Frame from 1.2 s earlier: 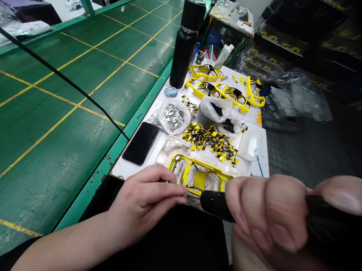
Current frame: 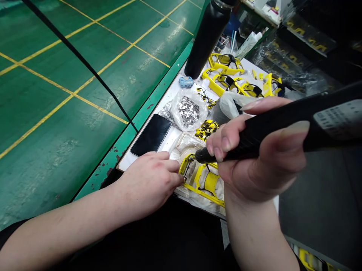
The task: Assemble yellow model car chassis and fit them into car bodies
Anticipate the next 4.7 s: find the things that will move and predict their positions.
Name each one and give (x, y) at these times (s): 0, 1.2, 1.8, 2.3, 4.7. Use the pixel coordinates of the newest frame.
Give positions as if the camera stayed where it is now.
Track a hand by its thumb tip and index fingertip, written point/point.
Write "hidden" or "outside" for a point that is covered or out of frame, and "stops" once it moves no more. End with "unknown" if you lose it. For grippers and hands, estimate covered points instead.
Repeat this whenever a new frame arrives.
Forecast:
black electric screwdriver: (271, 132) (270, 123) (269, 119) (268, 116) hidden
left hand: (179, 182)/(179, 186) (182, 180)/(179, 187) (179, 181)/(179, 187) (180, 181)/(182, 185) (190, 200)/(187, 178)
right hand: (282, 121)/(256, 113) (222, 137)/(215, 131) (206, 138)/(224, 148) (204, 133)/(224, 143) unknown

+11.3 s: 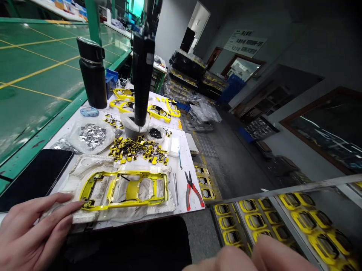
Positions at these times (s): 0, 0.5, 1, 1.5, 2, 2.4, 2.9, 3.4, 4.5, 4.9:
yellow model car body: (126, 190) (126, 190) (126, 190) (120, 191) (136, 176) (145, 195) (154, 214) (155, 221) (153, 230) outside

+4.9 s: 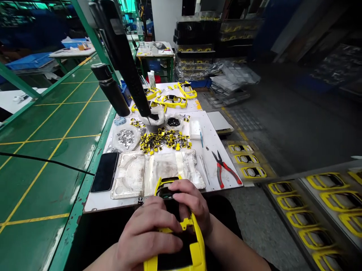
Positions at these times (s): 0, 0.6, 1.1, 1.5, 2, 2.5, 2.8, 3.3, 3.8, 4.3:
yellow model car body: (174, 230) (170, 240) (174, 231) (182, 228) (193, 233) (191, 233) (193, 236) (197, 242) (197, 247) (202, 252)
red-handled pliers: (222, 167) (222, 167) (224, 170) (235, 191) (212, 211) (210, 212) (212, 214) (211, 217) (206, 216) (204, 214)
left hand: outside/(186, 251) (155, 264)/(181, 200) (153, 215)/(173, 183) (165, 206)/(178, 182) (186, 221)/(186, 187) (184, 221)/(181, 186) (188, 224)/(184, 189) (206, 237)/(193, 196) (210, 233)/(194, 197) (216, 230)/(197, 197)
right hand: (180, 205)/(175, 199) (203, 239)/(179, 220) (226, 184)/(230, 171) (240, 203)/(237, 187) (214, 221)/(207, 206) (211, 225)/(205, 209) (210, 225)/(204, 210) (207, 223)/(201, 219) (206, 220)/(200, 213) (206, 221)/(202, 205)

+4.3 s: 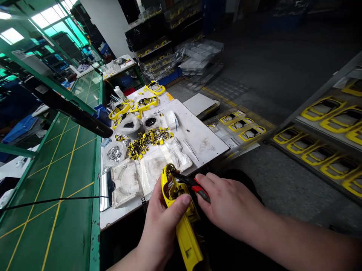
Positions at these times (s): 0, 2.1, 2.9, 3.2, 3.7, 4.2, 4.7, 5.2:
yellow model car body: (182, 215) (151, 203) (149, 201) (125, 172) (144, 167) (162, 174) (162, 174) (162, 177)
red-handled pliers: (197, 188) (159, 227) (163, 222) (207, 150) (184, 138) (169, 140) stops
left hand: (188, 193)/(178, 176) (143, 226)/(131, 188) (158, 238)/(136, 181) (137, 182)/(115, 147) (141, 164)/(151, 159) (156, 200)/(151, 166) (160, 182)/(150, 167) (156, 189)/(151, 165)
right hand: (200, 193)/(195, 182) (184, 237)/(167, 213) (192, 226)/(165, 211) (211, 162)/(208, 147) (185, 160)/(184, 141) (172, 174)/(168, 165) stops

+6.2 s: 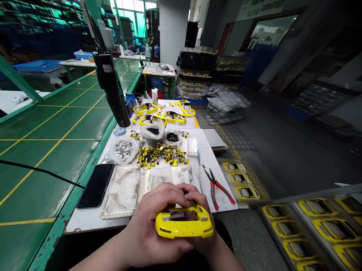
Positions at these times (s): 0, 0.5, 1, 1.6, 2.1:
yellow model car body: (184, 221) (184, 211) (185, 226) (185, 230) (184, 231)
left hand: (201, 266)/(192, 210) (198, 250)/(190, 202) (203, 266)/(193, 217) (204, 267)/(193, 221) (202, 268)/(193, 220)
right hand: (184, 214)/(183, 200) (215, 211)/(198, 201) (200, 221)/(199, 223) (201, 223)/(196, 229) (200, 224)/(189, 221)

